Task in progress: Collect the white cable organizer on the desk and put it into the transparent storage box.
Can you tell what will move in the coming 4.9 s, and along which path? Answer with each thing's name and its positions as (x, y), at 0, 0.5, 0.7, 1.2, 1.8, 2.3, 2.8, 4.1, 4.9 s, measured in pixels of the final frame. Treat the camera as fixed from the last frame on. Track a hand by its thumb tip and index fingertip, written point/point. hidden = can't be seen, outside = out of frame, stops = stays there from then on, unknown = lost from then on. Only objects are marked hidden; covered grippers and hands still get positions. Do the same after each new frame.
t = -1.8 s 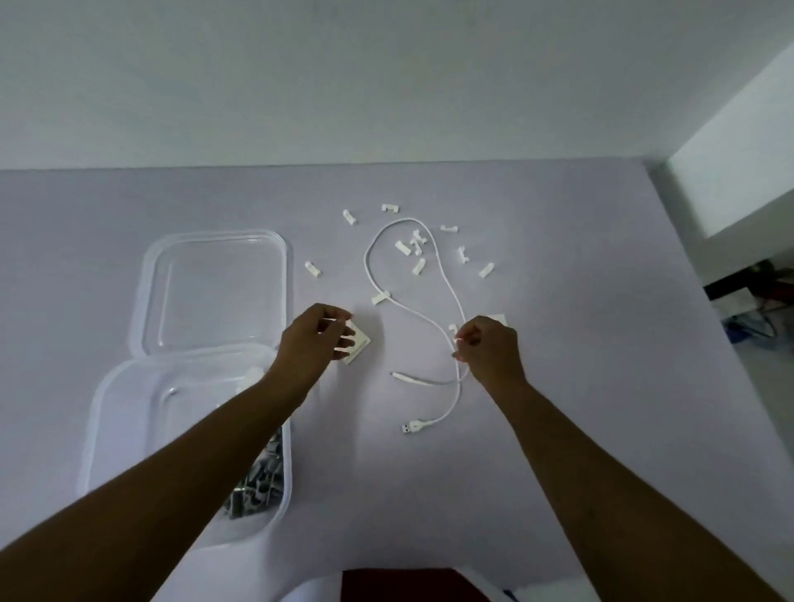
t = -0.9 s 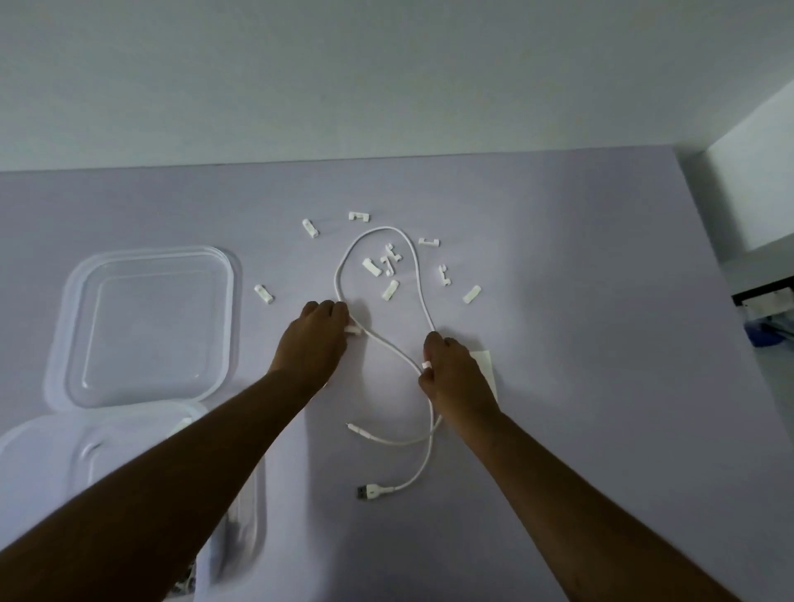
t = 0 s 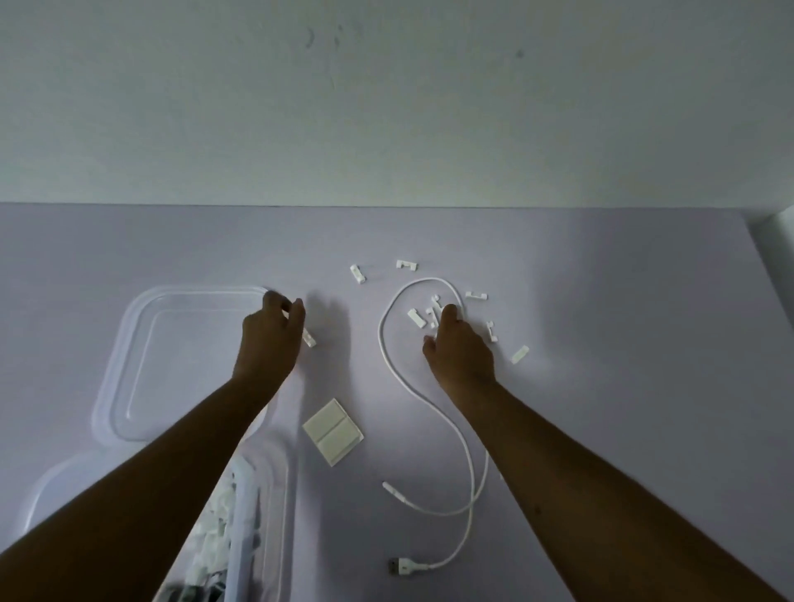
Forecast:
white cable clip: (308, 338) (317, 320) (321, 313) hidden hidden hidden hidden hidden hidden
white cable clip: (520, 354) (520, 354) (520, 354) (520, 354) (510, 348) (532, 335) hidden hidden hidden
white cable clip: (416, 318) (416, 318) (416, 318) (416, 318) (409, 313) (401, 308) hidden hidden hidden
left hand: (300, 305)/(294, 312) (314, 339)/(319, 306) (314, 320)/(315, 300) (383, 289)/(389, 315) (417, 337)/(409, 324) (403, 290)/(415, 300) (446, 302)/(417, 320) (362, 260)/(356, 278) (335, 245)/(340, 266)
right hand: (434, 327)/(446, 310) (429, 367)/(435, 344) (468, 333)/(452, 334) (537, 325)/(538, 357) (510, 352)/(525, 367) (529, 302)/(525, 329) (476, 321)/(499, 327) (470, 286)/(492, 279) (456, 271)/(465, 287)

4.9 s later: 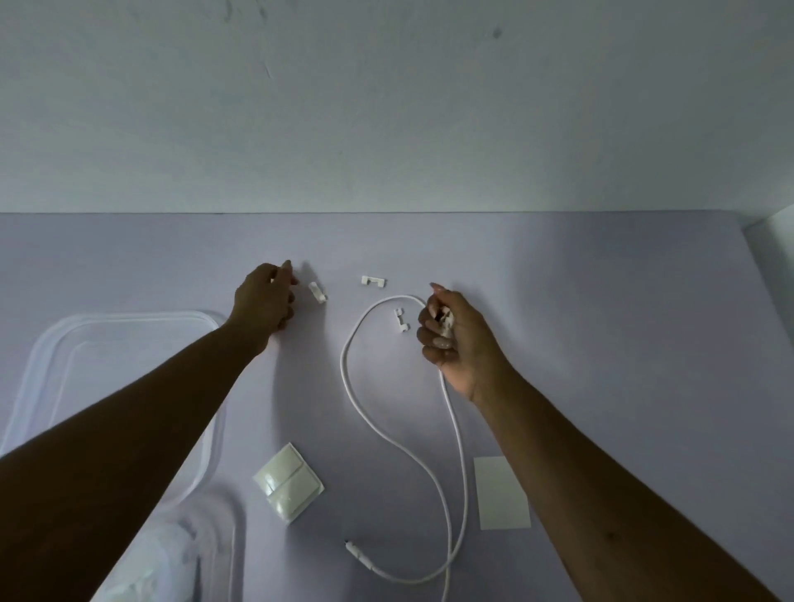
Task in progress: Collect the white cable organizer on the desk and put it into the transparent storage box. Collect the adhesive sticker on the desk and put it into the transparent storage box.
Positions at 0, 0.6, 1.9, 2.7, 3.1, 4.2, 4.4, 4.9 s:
white cable clip: (402, 319) hidden (461, 359) hidden hidden hidden hidden hidden
left hand: (288, 261)/(296, 285) (335, 287)/(332, 276) (389, 282)/(371, 268) (123, 471)/(111, 510) outside outside outside (256, 501)/(245, 466)
right hand: (427, 292)/(438, 314) (394, 325)/(415, 331) (458, 330)/(462, 364) (310, 405)/(269, 444) outside outside outside (453, 523)/(478, 514)

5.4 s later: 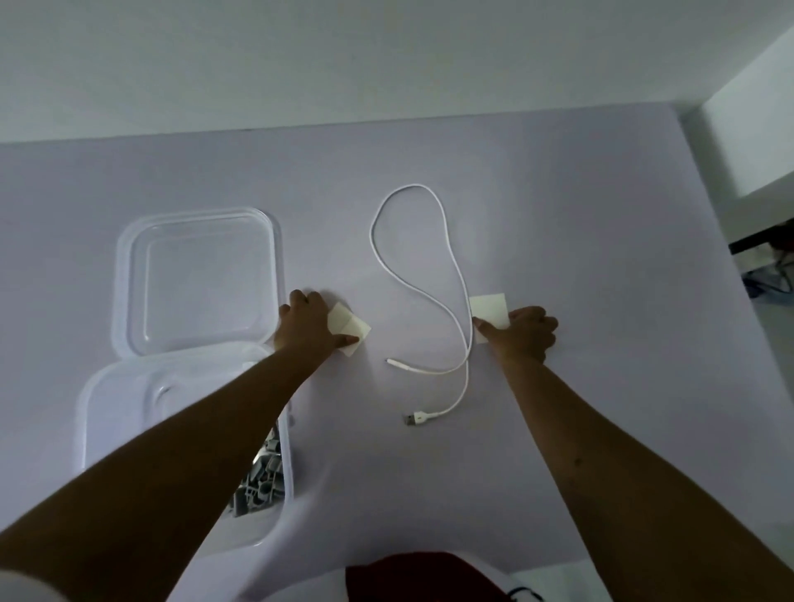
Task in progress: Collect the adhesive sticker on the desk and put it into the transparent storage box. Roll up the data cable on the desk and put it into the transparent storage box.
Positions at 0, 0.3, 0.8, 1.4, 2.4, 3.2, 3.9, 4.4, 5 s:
white USB data cable: (434, 300) (434, 300) (434, 300) (434, 300) (434, 300) (436, 304) (426, 298) (317, 152) outside
glossy adhesive sticker sheet: (347, 329) (347, 315) (323, 342) (186, 416) (148, 444) (181, 435) hidden hidden hidden
plain white adhesive sticker sheet: (490, 317) (512, 306) (363, 327) (195, 402) (163, 434) (174, 419) (174, 419) (174, 419) hidden
left hand: (353, 337)/(315, 307) (343, 312)/(332, 310) (315, 343)/(329, 336) (130, 434)/(146, 421) (101, 429)/(142, 420) (395, 370)/(393, 343) (374, 268)/(397, 267) outside unknown
right hand: (478, 323)/(523, 319) (504, 304)/(523, 305) (354, 331)/(361, 312) (204, 416)/(209, 406) (199, 420)/(204, 422) (481, 379)/(472, 372) (429, 286)/(428, 285) (269, 147)/(280, 161) outside

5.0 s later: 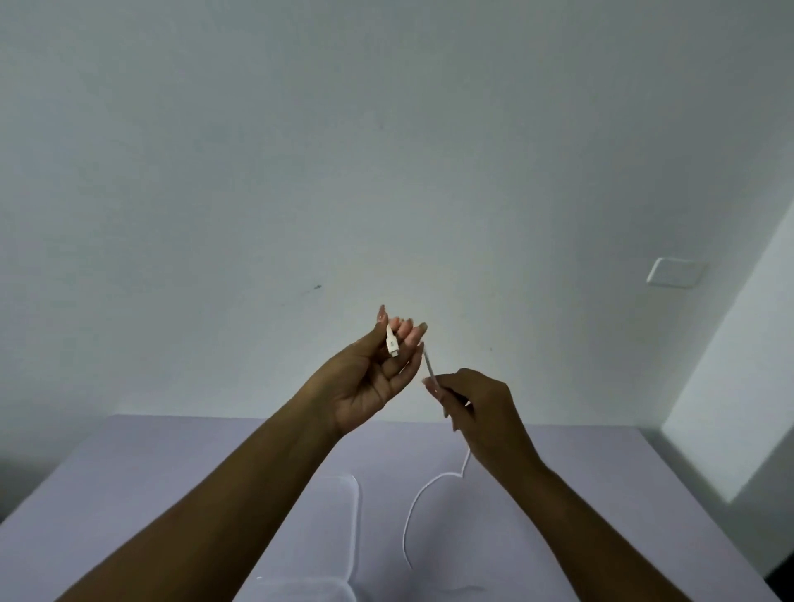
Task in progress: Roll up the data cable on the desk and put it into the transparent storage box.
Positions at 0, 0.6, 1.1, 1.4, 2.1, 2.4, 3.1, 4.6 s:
white USB data cable: (434, 382) (423, 376) (443, 369) (387, 369) (423, 372) (380, 347) (426, 406) (402, 388)
left hand: (395, 316)/(408, 321) (423, 351)/(424, 369) (421, 329)/(455, 341) (375, 314)/(398, 316) (404, 336)/(433, 352) (360, 312)/(390, 311) (413, 372)/(436, 416) (377, 344)/(384, 379)
right hand: (430, 386)/(429, 390) (443, 366)/(451, 377) (452, 343)/(455, 376) (421, 400)/(423, 417) (441, 351)/(440, 380) (414, 408)/(410, 415) (439, 348)/(450, 373) (433, 369)/(428, 405)

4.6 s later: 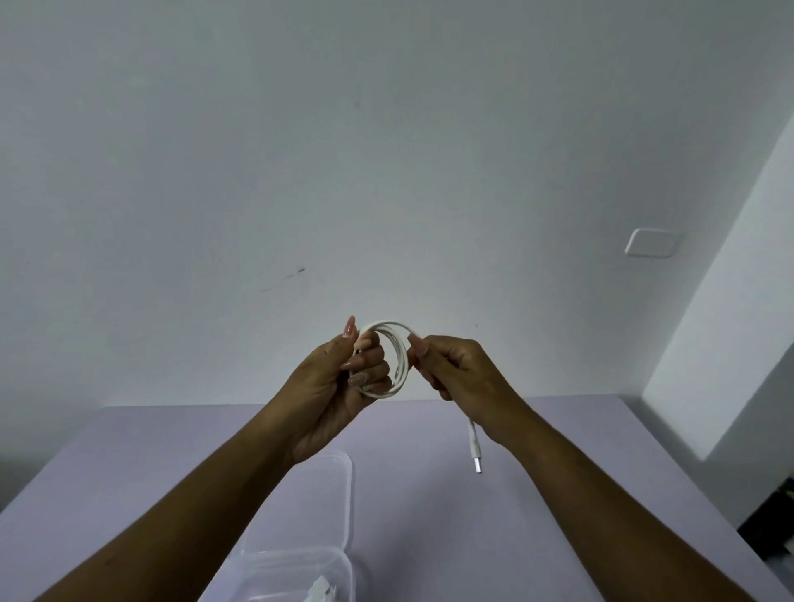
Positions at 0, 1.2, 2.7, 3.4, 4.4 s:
white USB data cable: (383, 359) (395, 340) (406, 352) (402, 349) (400, 342)
left hand: (356, 317)/(363, 348) (384, 342)/(392, 350) (390, 357)/(402, 362) (391, 352)/(401, 366) (391, 348)/(403, 361)
right hand: (411, 338)/(407, 373) (410, 344)/(415, 362) (432, 332)/(423, 336) (419, 372)/(411, 331) (407, 349)/(411, 340)

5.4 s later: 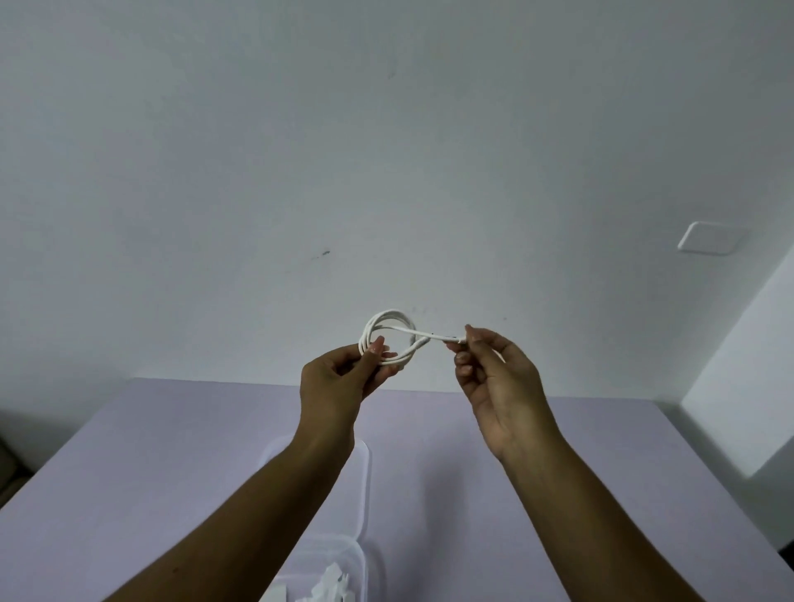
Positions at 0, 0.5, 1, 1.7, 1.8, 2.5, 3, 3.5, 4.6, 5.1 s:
white USB data cable: (390, 336) (390, 327) (391, 337) (402, 369) (407, 370) (409, 376) (405, 397) (408, 398) (260, 592) outside
left hand: (379, 340)/(389, 346) (378, 338)/(390, 335) (380, 347)/(394, 345) (388, 369)/(402, 379) (393, 371)/(407, 383) (394, 377)/(399, 390) (395, 393)/(394, 409) (399, 396)/(401, 411) outside outside
right hand: (464, 335)/(465, 336) (443, 346)/(442, 335) (460, 333)/(485, 327) (427, 386)/(419, 367) (432, 389)/(421, 369) (438, 372)/(435, 341) (410, 399)/(412, 365) (420, 395)/(424, 382) (282, 582)/(285, 576) outside/(296, 578)

